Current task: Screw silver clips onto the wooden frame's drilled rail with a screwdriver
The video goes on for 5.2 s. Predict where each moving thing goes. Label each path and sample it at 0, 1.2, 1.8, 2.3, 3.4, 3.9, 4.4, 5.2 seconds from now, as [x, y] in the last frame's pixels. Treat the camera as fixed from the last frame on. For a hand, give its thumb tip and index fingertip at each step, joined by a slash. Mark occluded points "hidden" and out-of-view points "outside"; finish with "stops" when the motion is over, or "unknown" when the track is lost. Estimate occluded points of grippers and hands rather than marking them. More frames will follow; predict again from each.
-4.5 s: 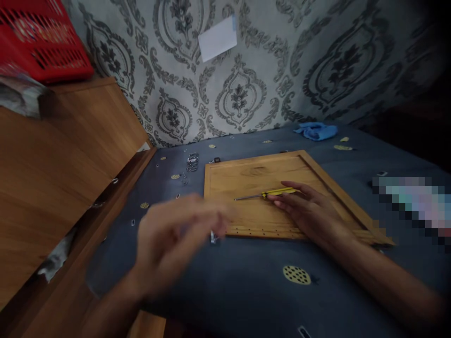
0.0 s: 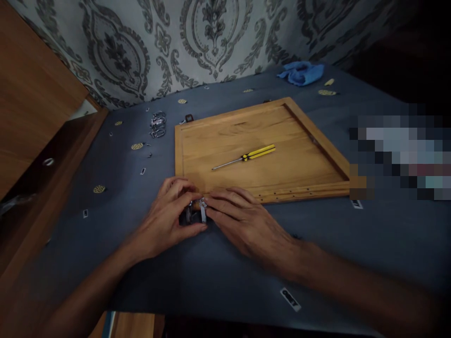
left hand: [207, 224]/[205, 202] [207, 225]/[199, 204] [207, 226]/[201, 204] [209, 224]/[203, 204] [209, 225]/[203, 203] [209, 224]/[203, 203] [210, 224]/[204, 203] [205, 228]/[196, 190]

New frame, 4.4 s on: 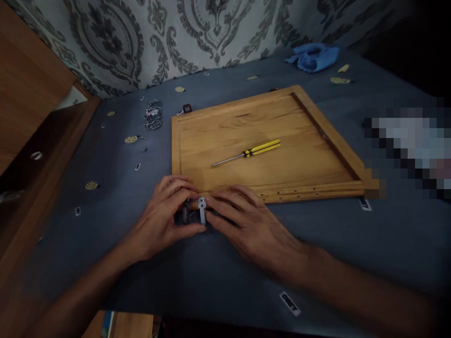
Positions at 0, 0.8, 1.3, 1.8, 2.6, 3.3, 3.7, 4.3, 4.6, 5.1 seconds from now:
left hand: [208, 224]/[202, 202] [202, 228]/[194, 189] [207, 232]/[197, 200] [207, 225]/[201, 203] [207, 225]/[202, 202] [206, 224]/[203, 203] [206, 224]/[203, 203] [194, 222]/[186, 190] [200, 226]/[193, 197] [208, 227]/[201, 201]
right hand: [215, 218]/[204, 215] [213, 217]/[202, 214] [213, 218]/[203, 216] [214, 218]/[201, 213] [224, 214]/[219, 226] [226, 216]/[203, 207] [219, 217]/[203, 212] stops

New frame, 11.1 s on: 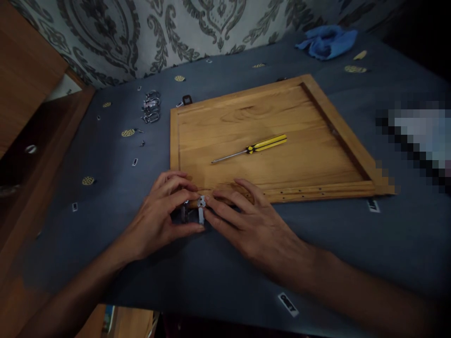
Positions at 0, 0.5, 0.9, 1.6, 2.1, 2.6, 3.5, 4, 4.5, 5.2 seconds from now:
left hand: [206, 224]/[202, 203] [206, 224]/[201, 202] [206, 225]/[202, 202] [199, 233]/[193, 188] [207, 229]/[200, 198] [206, 227]/[202, 199] [211, 231]/[203, 203] [214, 229]/[201, 205] [213, 228]/[201, 205] [210, 228]/[203, 202]
right hand: [214, 220]/[203, 212] [214, 221]/[204, 214] [213, 220]/[205, 215] [213, 220]/[204, 216] [212, 222]/[204, 216] [213, 222]/[203, 216] [212, 182]/[192, 182] [141, 149]/[144, 141] [146, 152]/[144, 142] [166, 140]/[161, 139]

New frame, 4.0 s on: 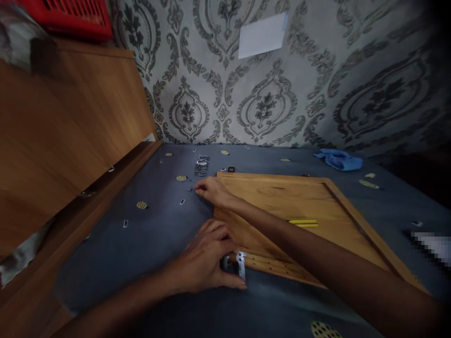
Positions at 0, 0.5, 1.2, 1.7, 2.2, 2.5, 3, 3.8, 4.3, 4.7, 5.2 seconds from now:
small screw: hidden hidden [215, 190] [243, 252] [241, 254] [240, 253] [245, 264] [244, 262] hidden hidden hidden
left hand: [252, 294]/[238, 262] [252, 292]/[239, 262] [247, 291]/[241, 260] [245, 289]/[239, 262] stops
right hand: [190, 192]/[191, 186] [189, 195]/[189, 187] [216, 194]/[211, 192] [244, 251]/[240, 231] [241, 251]/[234, 231] [242, 249]/[233, 232] [251, 275]/[245, 270] [252, 279]/[243, 270] [252, 276]/[248, 278] [254, 279]/[250, 288] [264, 287]/[256, 297]

